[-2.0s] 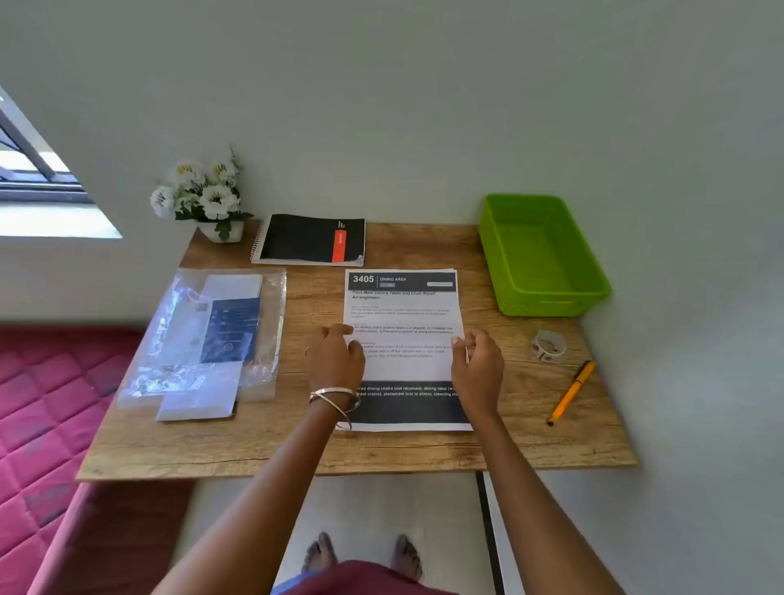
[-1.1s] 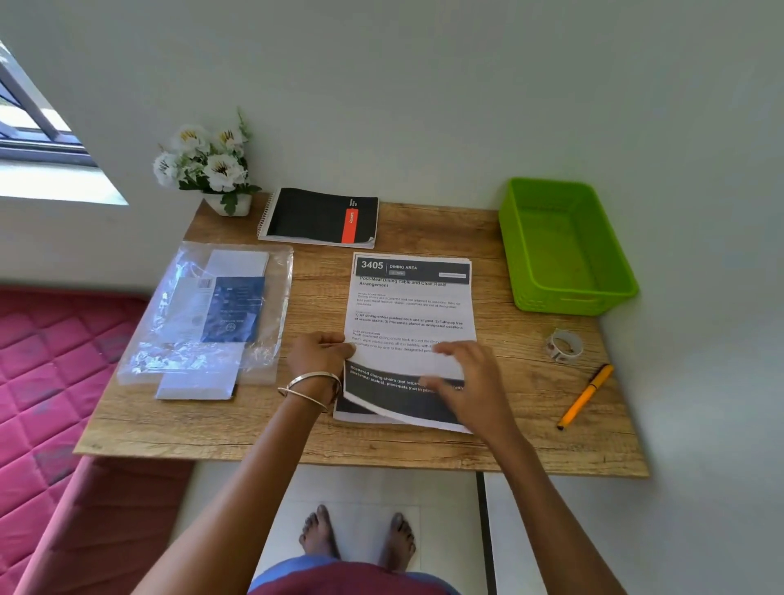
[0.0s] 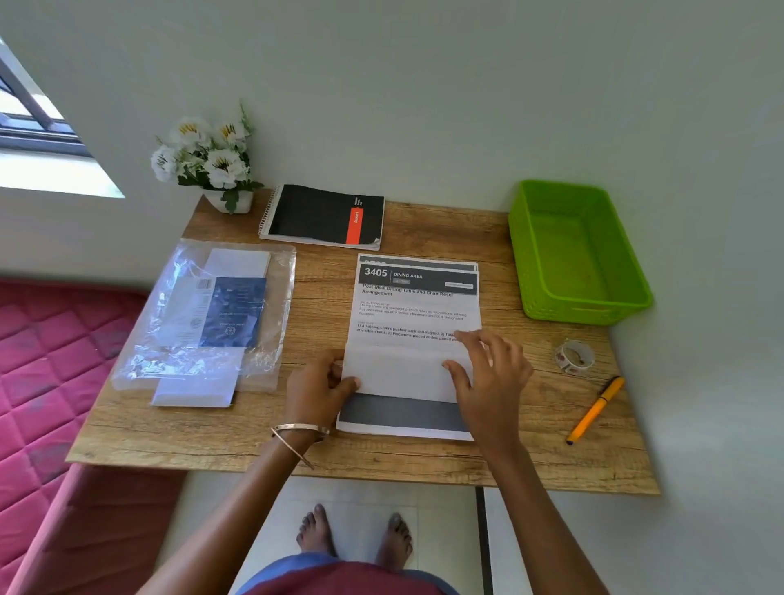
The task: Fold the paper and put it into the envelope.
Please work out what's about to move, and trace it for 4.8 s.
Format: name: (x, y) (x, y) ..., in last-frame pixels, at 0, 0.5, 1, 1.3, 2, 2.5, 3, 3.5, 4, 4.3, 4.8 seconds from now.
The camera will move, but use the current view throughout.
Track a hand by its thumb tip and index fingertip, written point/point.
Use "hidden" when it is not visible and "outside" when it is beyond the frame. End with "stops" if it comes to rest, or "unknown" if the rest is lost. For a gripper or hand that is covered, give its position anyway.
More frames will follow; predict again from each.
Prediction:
printed paper sheet numbered 3405: (414, 335) (416, 334) (412, 333) (413, 334) (415, 329) (414, 350) (413, 352) (411, 350) (413, 349) (415, 353) (407, 360)
left hand: (357, 376)/(349, 353) (358, 380)/(377, 349) (360, 380)/(365, 327) (358, 379)/(361, 319) (359, 377)/(360, 317) (357, 376)/(375, 323) (358, 372)/(372, 326) (356, 387)/(380, 307) (354, 386)/(373, 306) (356, 384)/(366, 309) (362, 376)/(331, 286)
right hand: (447, 359)/(456, 336) (424, 393)/(412, 376) (445, 298)/(462, 285) (449, 300)/(469, 279) (461, 295)/(471, 275) (476, 333)/(450, 321) (441, 354)/(466, 317) (383, 340)/(395, 304) (436, 329)/(444, 298) (432, 336)/(438, 303) (456, 369)/(448, 365)

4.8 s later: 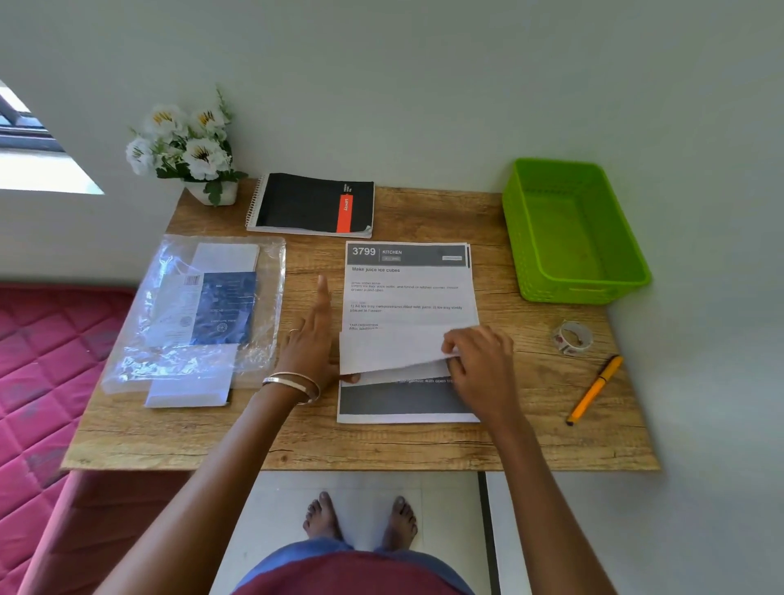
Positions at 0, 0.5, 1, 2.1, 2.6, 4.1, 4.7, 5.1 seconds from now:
white envelope: (208, 321) (208, 321) (208, 321) (208, 321) (213, 322) (163, 350) (107, 268) (326, 286)
left hand: (360, 367)/(322, 277) (381, 365)/(385, 329) (379, 370)/(378, 323) (182, 398)/(152, 394) (180, 391)/(145, 395) (88, 434)/(84, 426) outside (182, 312)/(193, 306)
right hand: (453, 356)/(446, 352) (429, 369)/(437, 363) (427, 361)/(432, 323) (313, 349)/(310, 344) (230, 363)/(230, 341) (214, 373)/(224, 347) (206, 355)/(215, 355) (409, 276)/(362, 281)

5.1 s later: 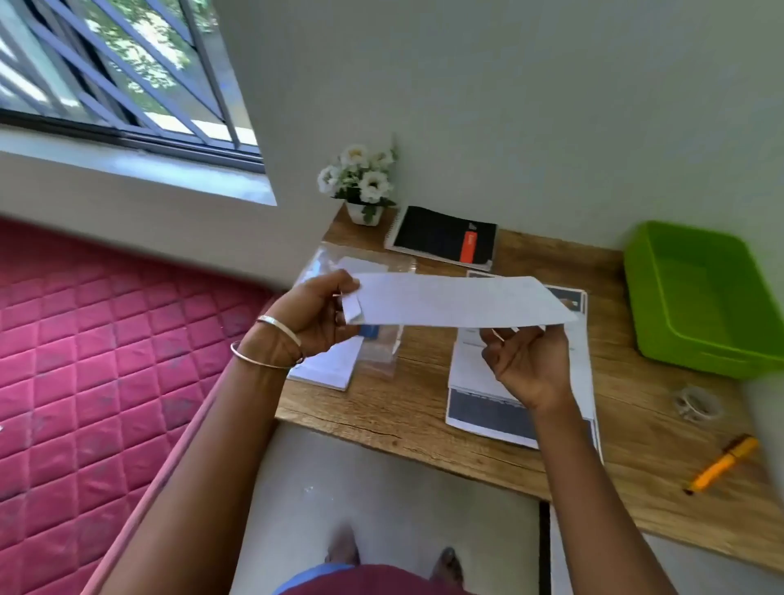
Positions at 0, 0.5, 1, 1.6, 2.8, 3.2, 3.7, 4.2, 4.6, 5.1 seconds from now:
printed paper sheet numbered 3405: (488, 373) (488, 373) (488, 373) (488, 373) (488, 373) (488, 373) (488, 373) (488, 373) (517, 377) (515, 383)
white envelope: (456, 301) (508, 324) (533, 292) (455, 342) (444, 372) (462, 373) (465, 367) (432, 342) (426, 322) (424, 326)
left hand: (365, 292)/(370, 290) (446, 272)/(446, 280) (532, 238)/(499, 188) (484, 378)/(483, 280) (482, 423)/(480, 330) (481, 416)/(481, 333) (475, 399)/(489, 322) (452, 373)/(452, 310) (451, 362)/(441, 289) (452, 366)/(438, 292)
right hand: (542, 302)/(500, 297) (641, 308)/(657, 298) (578, 251)/(593, 239) (526, 343)/(551, 313) (518, 375)/(516, 351) (525, 370)/(518, 358) (535, 362)/(527, 344) (564, 361)/(564, 368) (545, 387)/(576, 357) (540, 394)/(571, 370)

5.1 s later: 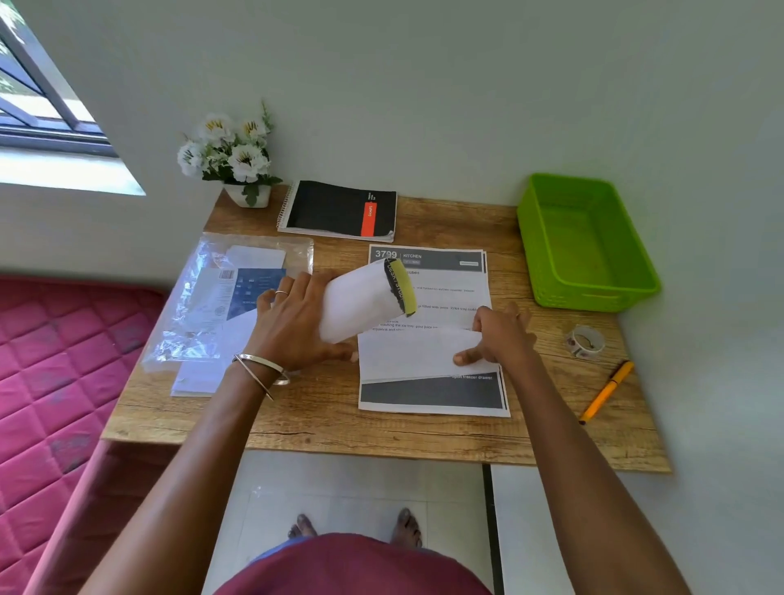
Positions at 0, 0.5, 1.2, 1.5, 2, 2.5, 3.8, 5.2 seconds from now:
printed paper sheet numbered 3405: (426, 353) (433, 344) (524, 295) (501, 301) (494, 310) (468, 305) hidden hidden
white envelope: (325, 313) (323, 316) (342, 318) (335, 321) (335, 318) (364, 333) (392, 346) (480, 293)
left hand: (356, 350)/(332, 274) (352, 354)/(330, 278) (367, 356)/(353, 280) (365, 358)/(347, 281) (360, 358)/(340, 281) (390, 368)/(377, 286) (429, 323)/(398, 276) (385, 234)/(383, 244)
right hand: (451, 360)/(478, 331) (467, 341)/(499, 314) (563, 311)/(577, 293) (541, 314)/(554, 296) (540, 323)/(548, 316) (480, 299)/(518, 286) (457, 293)/(494, 273) (497, 301)/(488, 295)

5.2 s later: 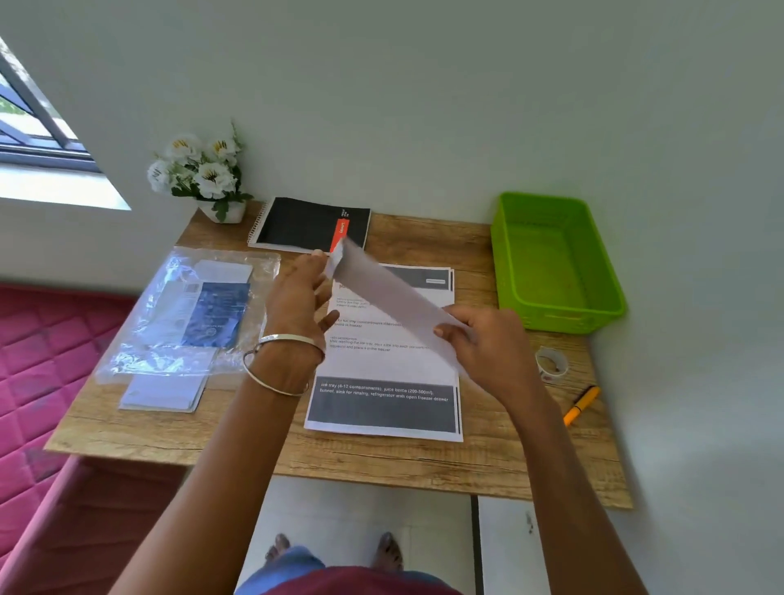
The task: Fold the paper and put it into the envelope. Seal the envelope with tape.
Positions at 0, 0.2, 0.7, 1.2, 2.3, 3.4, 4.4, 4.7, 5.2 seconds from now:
white envelope: (410, 313) (422, 314) (371, 298) (368, 334) (350, 328) stops
roll of clear tape: (550, 364) (550, 364) (550, 364) (550, 364) (545, 356) (531, 343) (525, 355) (532, 365) (533, 364)
small yellowish piece of tape: hidden hidden hidden hidden hidden hidden (472, 317) (449, 322) (426, 324)
left hand: (323, 251)/(324, 261) (325, 274)/(326, 302) (299, 294)/(306, 300) (306, 328)/(297, 303) (513, 347)/(519, 336) (514, 329)/(515, 331) (463, 315)/(469, 317) (441, 318)/(445, 318) (416, 321)/(422, 319)
right hand: (440, 321)/(433, 315) (452, 323)/(440, 303) (448, 312)/(472, 301) (433, 358)/(451, 349) (538, 370)/(549, 362) (522, 354)/(528, 345) (514, 366)/(524, 358) (518, 379)/(524, 370) (457, 325)/(449, 327)

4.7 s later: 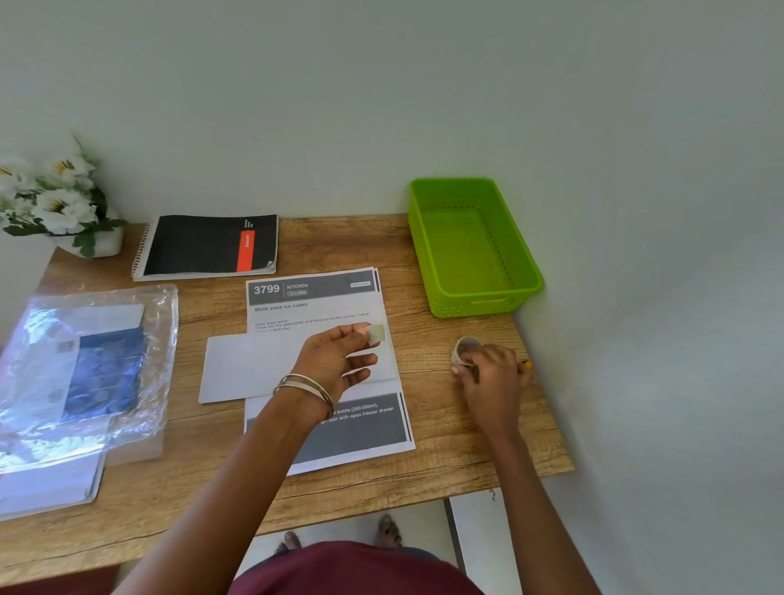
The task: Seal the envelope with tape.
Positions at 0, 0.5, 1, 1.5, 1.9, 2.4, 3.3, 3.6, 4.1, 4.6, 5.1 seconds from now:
small yellowish piece of tape: (376, 332) (352, 340) (337, 351) (347, 352) (360, 333) (362, 329) (366, 321) (367, 327) stops
left hand: (367, 330)/(372, 328) (341, 338)/(348, 335) (317, 349)/(327, 346) (339, 359)/(333, 350) (351, 334)/(344, 319) (351, 325)/(349, 299) (355, 323)/(356, 327) (353, 323)/(354, 331) (360, 327)/(357, 337) stops
right hand: (456, 370)/(460, 360) (384, 337)/(377, 338) (347, 359)/(344, 348) (361, 356)/(354, 352) (366, 330)/(370, 321) (366, 326)/(366, 306) (369, 327)/(373, 310) (377, 327)/(381, 317) (376, 329)/(382, 314) (375, 328)/(386, 311) (376, 328)/(396, 305)

